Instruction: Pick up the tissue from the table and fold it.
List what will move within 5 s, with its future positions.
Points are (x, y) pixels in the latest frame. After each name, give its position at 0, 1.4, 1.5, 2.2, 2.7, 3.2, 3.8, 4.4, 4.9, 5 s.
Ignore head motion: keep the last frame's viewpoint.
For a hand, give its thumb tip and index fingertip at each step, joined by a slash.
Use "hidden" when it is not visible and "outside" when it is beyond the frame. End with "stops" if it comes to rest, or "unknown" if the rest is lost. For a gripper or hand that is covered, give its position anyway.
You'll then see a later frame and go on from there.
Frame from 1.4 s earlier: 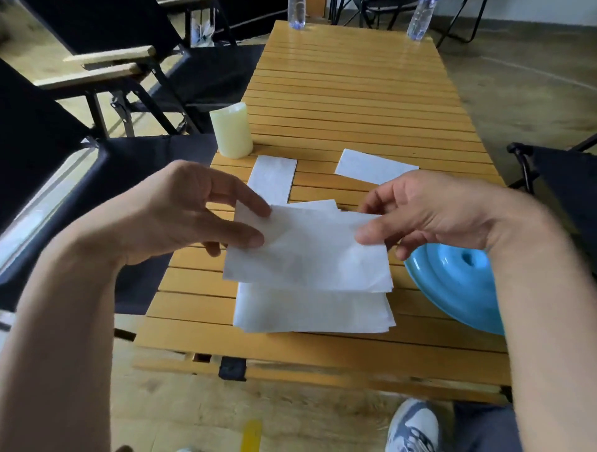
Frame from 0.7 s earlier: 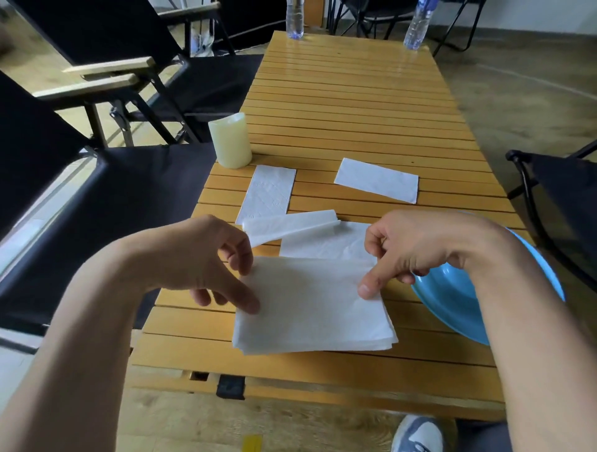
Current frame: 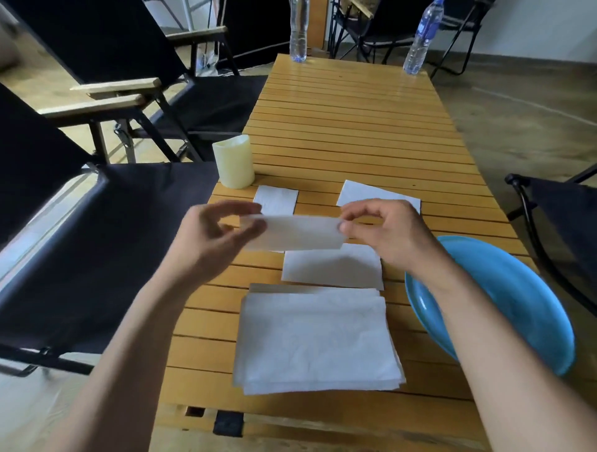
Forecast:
white folded tissue: (293, 232) (313, 333) (316, 334) (316, 337) (316, 337) hidden hidden hidden hidden hidden
white folded tissue: (332, 267) (332, 267) (332, 267) (331, 264) (316, 225) (320, 339) stops
white folded tissue: (275, 201) (275, 201) (275, 201) (275, 201) (275, 201) (275, 201) (275, 201) (269, 219) (308, 233) (312, 243)
left hand: (264, 218)/(264, 218) (271, 310)/(251, 314) (271, 312)/(246, 317) (267, 254)/(261, 246) (260, 205)/(259, 209) (258, 316)/(257, 313) (252, 283)/(227, 281) (249, 235)/(242, 232) (269, 233)/(268, 191) (267, 239)/(265, 209)
right hand: (339, 224)/(339, 224) (372, 322)/(385, 288) (377, 324)/(389, 292) (361, 249)/(361, 251) (357, 202)/(357, 188) (370, 318)/(383, 288) (351, 276)/(377, 264) (353, 235)/(358, 233) (347, 219)/(351, 209) (353, 231)/(358, 222)

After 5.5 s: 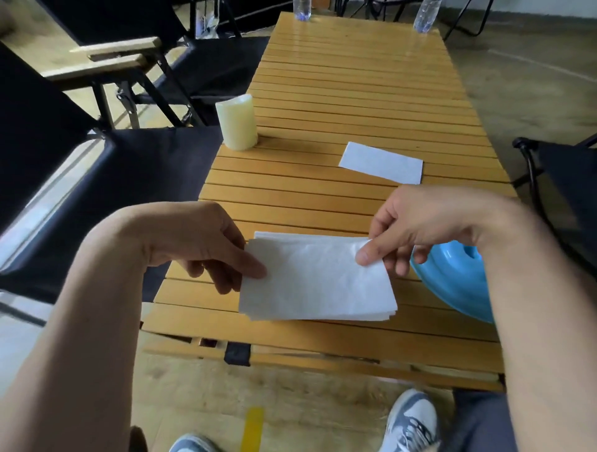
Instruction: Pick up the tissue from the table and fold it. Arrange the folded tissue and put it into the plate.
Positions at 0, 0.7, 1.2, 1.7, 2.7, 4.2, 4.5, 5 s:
white folded tissue: (317, 278) (315, 241) (313, 240) (313, 240) hidden hidden hidden hidden
white folded tissue: (382, 163) (382, 163) (380, 162) (358, 173) (318, 234) hidden hidden hidden
stack of white tissues: (317, 281) (316, 241) (314, 240) (314, 240) (314, 240) (298, 227) (293, 231) (294, 187)
left hand: (269, 270)/(253, 278) (280, 236)/(265, 241) (291, 147)/(288, 156) (340, 159)/(338, 131) (276, 225)/(259, 226) (278, 195)/(289, 210) (297, 238)/(276, 235) (299, 236)/(273, 152)
right hand: (356, 263)/(374, 260) (346, 239)/(364, 239) (404, 157)/(402, 157) (380, 156)/(372, 151) (351, 221)/(374, 204) (321, 190)/(317, 205) (297, 232)/(314, 221) (290, 226)/(308, 154)

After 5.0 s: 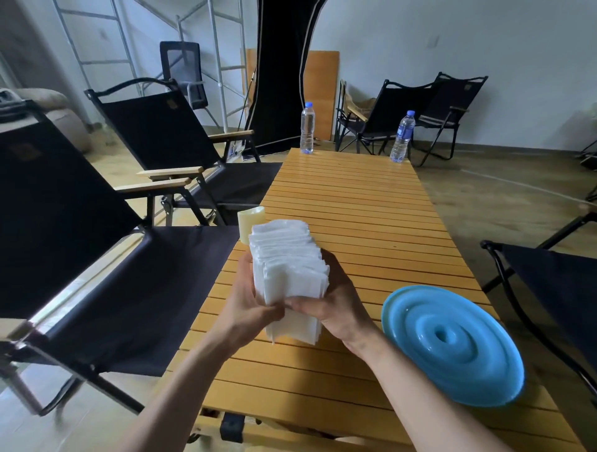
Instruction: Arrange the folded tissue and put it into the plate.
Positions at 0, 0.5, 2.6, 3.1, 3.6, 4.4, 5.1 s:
stack of white tissues: (289, 275) (290, 295) (286, 303) (297, 299) (296, 299) (275, 293) (282, 297)
left hand: (290, 311)/(275, 250) (305, 324)/(281, 268) unknown
right hand: (284, 303)/(299, 252) (275, 322)/(292, 269) (247, 326)/(266, 245) (290, 333)/(285, 284) (284, 322)/(284, 273) (287, 279)/(300, 292) (317, 270)/(285, 285)

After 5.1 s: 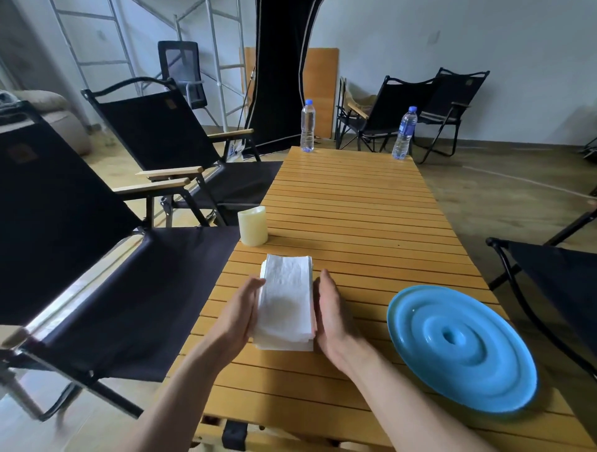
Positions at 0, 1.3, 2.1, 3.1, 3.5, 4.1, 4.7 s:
stack of white tissues: (285, 302) (289, 304) (294, 322) stops
blue plastic plate: (461, 346) (392, 327) (400, 335) stops
small stack of white tissues: hidden hidden (288, 293) (331, 279) (361, 306) (365, 311) (364, 303)
left hand: (263, 280)/(280, 285) (292, 294)/(283, 282) (276, 292)/(265, 286) (320, 275)/(314, 279) (345, 299)/(330, 287) (345, 302)/(333, 284) (262, 292)/(243, 313)
right hand: (320, 272)/(287, 287) (346, 302)/(369, 285) (297, 290)/(307, 298) (343, 275)/(344, 276) (368, 302)/(371, 304) (371, 303)/(395, 307) (307, 290)/(319, 294)

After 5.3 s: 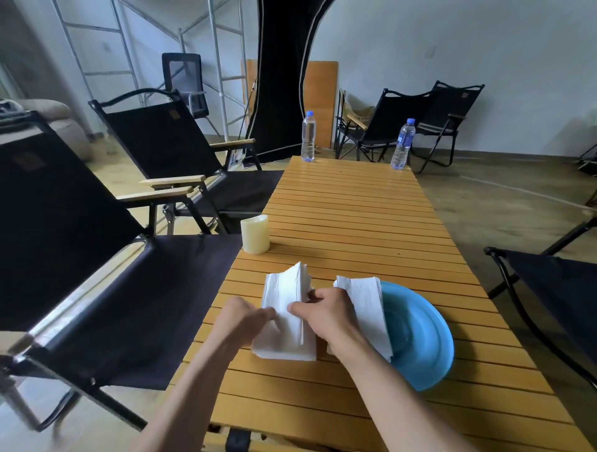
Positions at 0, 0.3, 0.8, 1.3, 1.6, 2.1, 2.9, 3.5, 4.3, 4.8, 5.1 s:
stack of white tissues: (285, 343) (285, 343) (285, 343) (285, 343) (285, 343) (285, 343) (285, 343) (285, 343) (284, 319) (274, 322) (303, 288)
small stack of white tissues: (366, 314) (366, 314) (366, 314) (366, 314) (366, 314) (366, 314) (382, 318) (384, 326) stops
small stack of white tissues: (287, 306) (279, 294) (376, 294) (438, 308) (438, 317) (435, 326) (428, 324) (429, 330) stops
left hand: (276, 312)/(264, 324) (270, 298)/(264, 305) (357, 289)/(353, 301) (412, 310)/(403, 307) (415, 315)/(394, 292) (383, 287)/(376, 278) (349, 300)/(333, 308) (312, 281)/(297, 279) (280, 318)/(264, 322) (269, 313)/(261, 323) (292, 294)/(282, 288)
right hand: (289, 307)/(297, 308) (287, 293)/(285, 293) (370, 290)/(378, 290) (431, 307)/(433, 314) (425, 313)/(442, 320) (423, 314)/(444, 316) (426, 308)/(442, 323) (413, 283)/(423, 284) (294, 330)/(302, 320) (274, 307)/(284, 312) (305, 290)/(305, 284)

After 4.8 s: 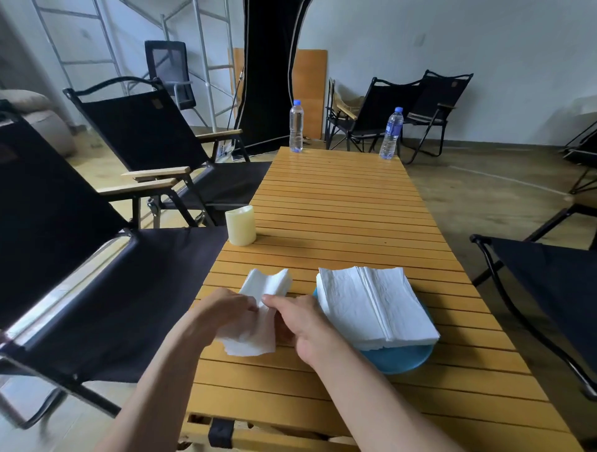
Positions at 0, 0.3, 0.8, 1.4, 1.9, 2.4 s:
stack of white tissues: (257, 312) (283, 277) (359, 276) (374, 292) (366, 291) (341, 282)
left hand: (252, 304)/(245, 314) (273, 283)/(265, 278) (334, 277)/(322, 272) (353, 294)/(321, 279) (332, 297)/(308, 314) (312, 287)/(289, 291)
right hand: (256, 297)/(268, 302) (287, 279)/(287, 273) (377, 270)/(385, 272) (391, 284)/(410, 284) (387, 293)/(405, 301) (364, 291)/(382, 302)

